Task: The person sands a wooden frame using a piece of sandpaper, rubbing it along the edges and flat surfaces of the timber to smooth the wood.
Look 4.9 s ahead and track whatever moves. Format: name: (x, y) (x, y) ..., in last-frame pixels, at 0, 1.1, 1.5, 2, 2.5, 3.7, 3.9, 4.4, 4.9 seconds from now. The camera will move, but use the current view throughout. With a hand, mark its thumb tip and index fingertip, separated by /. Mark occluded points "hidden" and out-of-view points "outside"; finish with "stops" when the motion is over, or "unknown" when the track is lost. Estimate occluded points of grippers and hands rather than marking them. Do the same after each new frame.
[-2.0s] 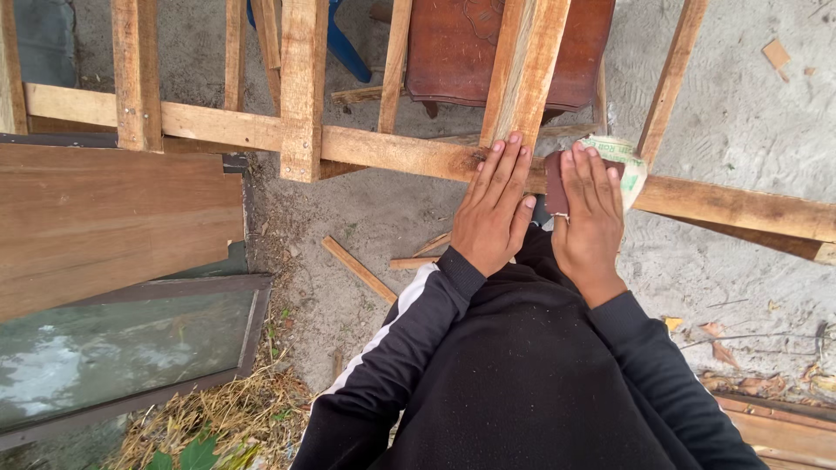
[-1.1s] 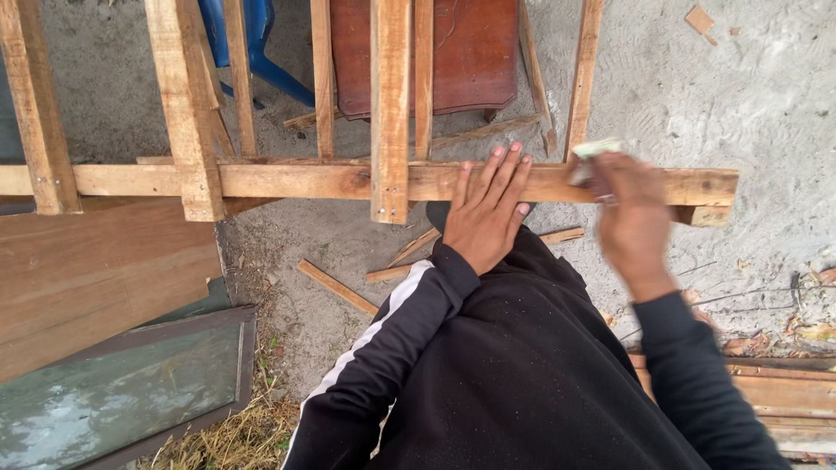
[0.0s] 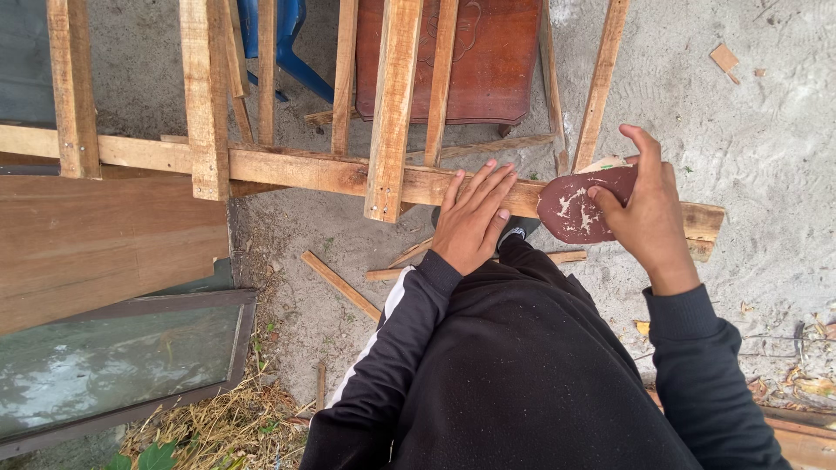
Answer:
maroon sandpaper sheet: (588, 204) (577, 204) (551, 198) (566, 200) (513, 191) (524, 172) (549, 175) (591, 183) (570, 200)
left hand: (507, 208)/(512, 172) (519, 195)/(523, 163) (506, 180)/(501, 150) (467, 199)/(464, 161) (464, 197)/(464, 159) (467, 197)/(462, 157) (467, 197)/(462, 158) stops
right hand: (591, 194)/(616, 140) (583, 234)/(577, 176) (561, 223)/(553, 176) (557, 212)/(556, 172) (524, 216)/(514, 174) (531, 180)/(533, 193) (559, 178)/(552, 192) (605, 196)/(597, 188) (581, 215)/(564, 179)

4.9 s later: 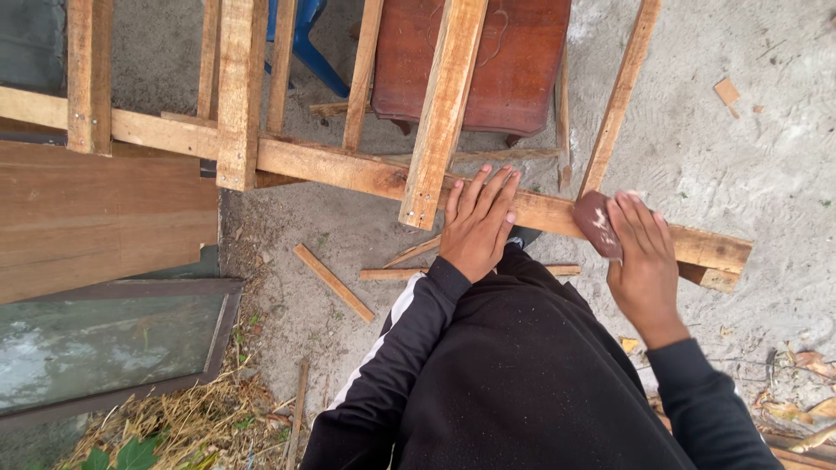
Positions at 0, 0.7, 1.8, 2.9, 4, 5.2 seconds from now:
maroon sandpaper sheet: (607, 223) (591, 229) (664, 225) (511, 176) (417, 149) (408, 186)
left hand: (511, 213)/(514, 175) (506, 220)/(513, 182) (503, 218)/(511, 185) (431, 225)/(416, 192) (361, 156)/(367, 135) (355, 152)/(363, 134)
right hand: (615, 239)/(605, 202) (599, 258)/(596, 210) (677, 237)/(670, 215) (522, 187)/(523, 186) (432, 160)/(413, 120) (433, 193)/(388, 169)

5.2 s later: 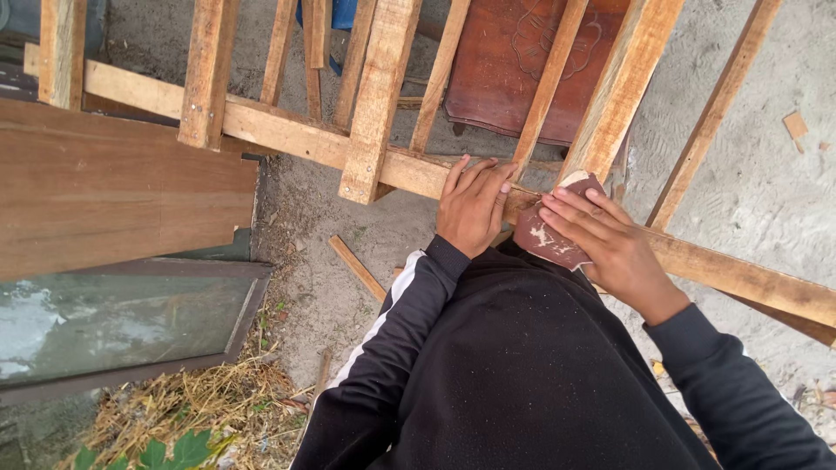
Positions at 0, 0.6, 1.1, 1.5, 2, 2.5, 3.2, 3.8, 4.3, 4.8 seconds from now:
maroon sandpaper sheet: (558, 223) (590, 204) (573, 223) (568, 219) (570, 205) (552, 186) (583, 150) (523, 165) (499, 173) (450, 148)
left hand: (507, 182)/(513, 162) (553, 217)/(535, 152) (554, 214)/(548, 173) (542, 207)/(527, 180) (468, 214)/(474, 191) (409, 173)/(415, 160) (411, 169)/(417, 158) (375, 144)/(389, 132) (361, 131)/(371, 85) (360, 128)/(370, 82)
right hand: (579, 232)/(545, 205) (587, 189)/(590, 177) (588, 219)/(628, 176) (547, 256)/(556, 182) (552, 250)/(549, 206) (525, 223)/(536, 201) (564, 183)/(573, 171) (491, 204)/(501, 185) (458, 181)/(481, 161) (420, 176)/(434, 151)

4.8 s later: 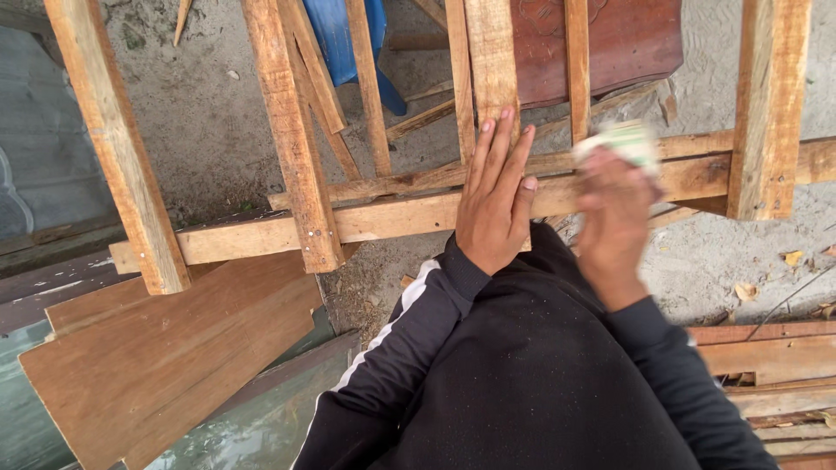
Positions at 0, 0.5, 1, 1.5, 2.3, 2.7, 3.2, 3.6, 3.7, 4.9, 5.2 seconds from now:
maroon sandpaper sheet: (618, 154) (653, 157) (575, 174) (651, 170) (632, 167) (690, 188) (608, 219) (600, 220) (604, 223) (607, 226) (583, 224)
left hand: (527, 179)/(527, 127) (521, 188)/(520, 136) (490, 201)/(470, 153) (507, 208)/(498, 162) (534, 201)/(527, 151) (536, 202)/(533, 155) (540, 202)/(546, 156) (531, 205)/(535, 159) (529, 206)/(537, 159) (516, 208)/(540, 173) (513, 203)/(533, 170)
right hand: (592, 197)/(595, 164) (631, 193)/(625, 162) (549, 224)/(545, 190) (643, 176)/(624, 170) (649, 180)/(638, 170) (644, 218)/(683, 176) (575, 234)/(594, 217) (570, 231)/(586, 227) (581, 231)/(594, 228) (593, 226)/(591, 218) (587, 230)/(582, 220)

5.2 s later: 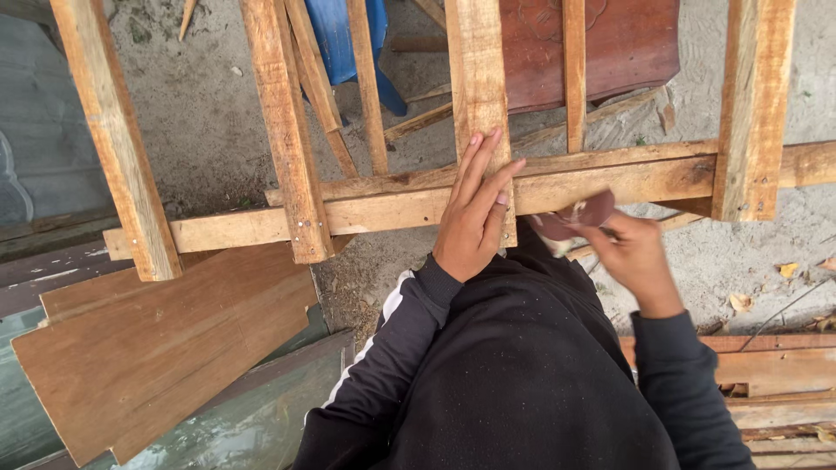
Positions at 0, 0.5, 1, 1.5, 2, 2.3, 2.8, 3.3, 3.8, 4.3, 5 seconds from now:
maroon sandpaper sheet: (573, 219) (689, 218) (620, 165) (594, 168) (592, 165) (543, 173) (446, 189) (380, 198) (402, 182) (360, 200) (355, 194)
left hand: (501, 193)/(522, 160) (498, 192)/(518, 161) (495, 195)/(512, 163) (448, 187)/(451, 159) (429, 212)/(430, 194) (423, 225)/(428, 204) (309, 201)/(322, 177) (298, 200)/(311, 174) (280, 210)/(286, 183) (262, 210)/(266, 195) (265, 201)/(267, 205)
right hand: (577, 226)/(573, 215) (688, 239)/(676, 225) (603, 215)/(594, 191) (589, 199)/(574, 166) (582, 190)/(574, 160) (534, 182)/(524, 151) (430, 220)/(435, 186) (369, 227)/(357, 193) (394, 212)/(379, 187) (373, 232)/(349, 206) (364, 214)/(366, 202)

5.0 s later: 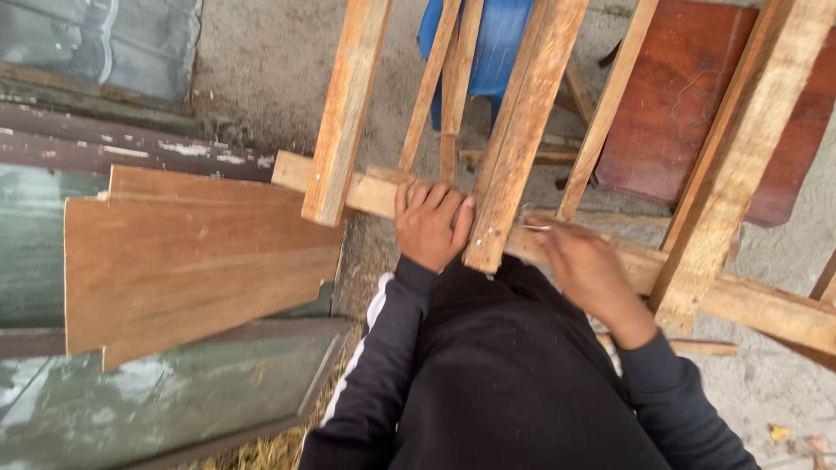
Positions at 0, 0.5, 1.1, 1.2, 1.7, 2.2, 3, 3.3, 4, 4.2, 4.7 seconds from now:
maroon sandpaper sheet: (539, 223) (548, 228) (509, 210) (501, 206) (486, 228) (446, 196) (371, 178) (367, 182) (356, 183) (325, 183) (306, 154)
left hand: (469, 199)/(461, 202) (465, 210)/(466, 180) (387, 209)/(412, 181) (374, 202)/(391, 182) (366, 188)/(380, 159) (326, 179)/(326, 141) (285, 173)/(293, 134) (282, 176)/(289, 136) (286, 176)/(286, 136) (272, 169)/(274, 141) (263, 159)/(275, 139)
right hand: (546, 247)/(540, 234) (542, 244)/(532, 224) (488, 240)/(500, 205) (475, 238)/(476, 198) (487, 263)/(462, 228) (447, 241)/(433, 206) (366, 208)/(359, 176) (358, 210)/(354, 177) (344, 207)/(336, 170) (323, 204)/(305, 165) (302, 186)/(280, 142)

